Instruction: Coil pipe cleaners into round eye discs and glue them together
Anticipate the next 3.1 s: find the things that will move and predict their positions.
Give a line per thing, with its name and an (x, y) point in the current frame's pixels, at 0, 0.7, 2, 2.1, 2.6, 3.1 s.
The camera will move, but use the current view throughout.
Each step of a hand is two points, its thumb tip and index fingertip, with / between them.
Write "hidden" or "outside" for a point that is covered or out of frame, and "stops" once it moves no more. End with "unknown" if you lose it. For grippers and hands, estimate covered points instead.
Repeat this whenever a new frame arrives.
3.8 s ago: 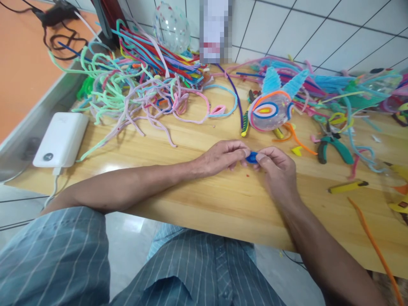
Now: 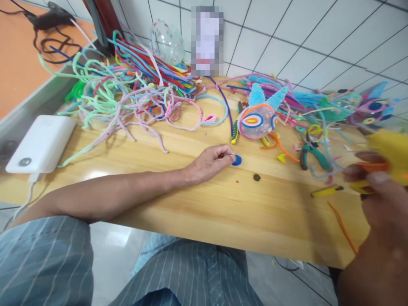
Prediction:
left hand: (237, 158)/(232, 162) (240, 156)/(234, 162) (247, 159)/(237, 165) (247, 159)/(237, 165) (245, 160)/(236, 167) (243, 161)/(237, 167)

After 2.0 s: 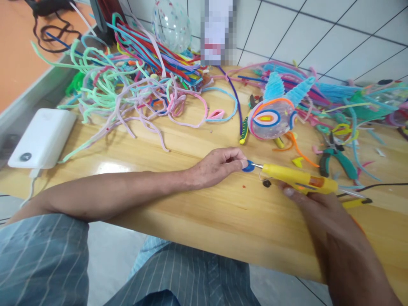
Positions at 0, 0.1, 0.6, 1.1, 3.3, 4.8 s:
left hand: (258, 165)/(245, 170) (258, 165)/(245, 170) (255, 165)/(243, 172) (253, 166)/(244, 172) (254, 167)/(243, 172) (249, 164)/(242, 170)

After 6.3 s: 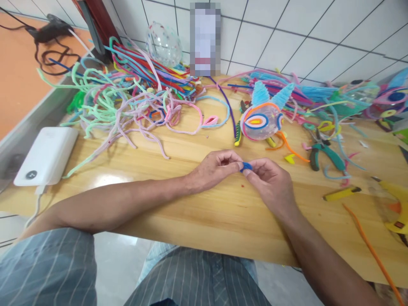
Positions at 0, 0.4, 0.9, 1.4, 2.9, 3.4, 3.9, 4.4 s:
blue coiled pipe cleaner disc: (246, 167) (246, 168) (246, 167) (245, 171) (246, 163) (246, 165) (233, 165) (236, 168)
left hand: (245, 166)/(241, 170) (246, 167)/(241, 170) (246, 167)/(240, 170) (247, 171)/(242, 174) (245, 164)/(241, 164) (247, 165)/(239, 168) (236, 154)/(234, 151) (235, 169)/(241, 164)
right hand: (243, 171)/(246, 170) (242, 172)/(246, 170) (243, 172)/(246, 167) (246, 167)/(248, 165) (247, 165)/(249, 168) (251, 165)/(249, 170) (247, 164)/(243, 161) (256, 161)/(252, 158)

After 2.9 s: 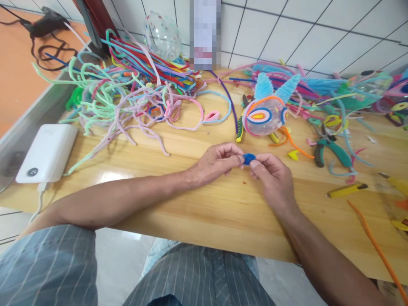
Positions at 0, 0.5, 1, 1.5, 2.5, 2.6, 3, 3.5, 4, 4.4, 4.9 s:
blue coiled pipe cleaner disc: (249, 159) (248, 162) (235, 162) (237, 165) (234, 162) (234, 162) (236, 161) (257, 117) (259, 115) stops
left hand: (247, 160)/(243, 160) (249, 162)/(241, 165) (238, 150)/(236, 147) (237, 166)/(243, 160) (234, 166)/(234, 162) (234, 165)/(234, 162) (235, 160)/(235, 159) (258, 114)/(248, 118) (260, 111)/(251, 115) (265, 110)/(252, 115) (267, 109)/(252, 115)
right hand: (249, 161)/(251, 164) (253, 161)/(252, 167) (250, 161)/(245, 158) (259, 157)/(255, 154) (242, 166)/(237, 161) (241, 166)/(237, 162) (246, 163)/(242, 158) (249, 162)/(244, 159) (248, 163)/(243, 160) (248, 162)/(244, 160) (249, 162)/(246, 158)

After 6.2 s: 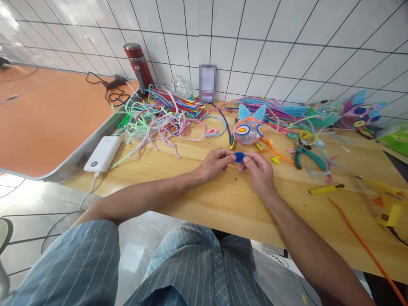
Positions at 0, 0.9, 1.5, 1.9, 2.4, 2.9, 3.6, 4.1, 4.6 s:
blue coiled pipe cleaner disc: (239, 157) (238, 159) (238, 159) (238, 160) (240, 159) (233, 162) (235, 164) stops
left hand: (241, 157)/(233, 160) (240, 160)/(236, 161) (240, 160)/(235, 164) (241, 160)/(234, 164) (237, 157)/(235, 159) (229, 165)/(233, 156) (231, 166)/(234, 163) (229, 166)/(233, 161) (233, 168)/(233, 165)
right hand: (243, 157)/(240, 157) (242, 160)/(240, 164) (241, 161)/(240, 164) (241, 163)/(241, 167) (242, 161)/(241, 162) (244, 160)/(240, 160) (238, 167)/(236, 163) (241, 162)/(239, 159) (242, 162)/(243, 168)

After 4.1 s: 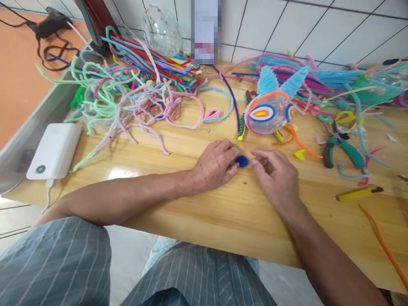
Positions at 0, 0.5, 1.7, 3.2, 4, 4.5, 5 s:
black coiled pipe cleaner disc: hidden hidden (278, 174) (262, 164) (252, 166) (252, 170) (252, 172)
tiny white piece: hidden hidden (362, 130) (257, 164) (257, 167) (255, 170) (252, 172)
left hand: (235, 164)/(241, 156) (239, 166)/(240, 161) (239, 168)/(240, 163) (253, 177)/(255, 159) (247, 166)/(246, 166) (248, 171)/(248, 175) (251, 174)/(250, 174)
right hand: (252, 160)/(250, 155) (254, 162)/(256, 170) (355, 134)/(351, 146) (269, 164)/(264, 163) (256, 170)/(255, 164) (256, 172)/(254, 166) (253, 175)/(252, 169)

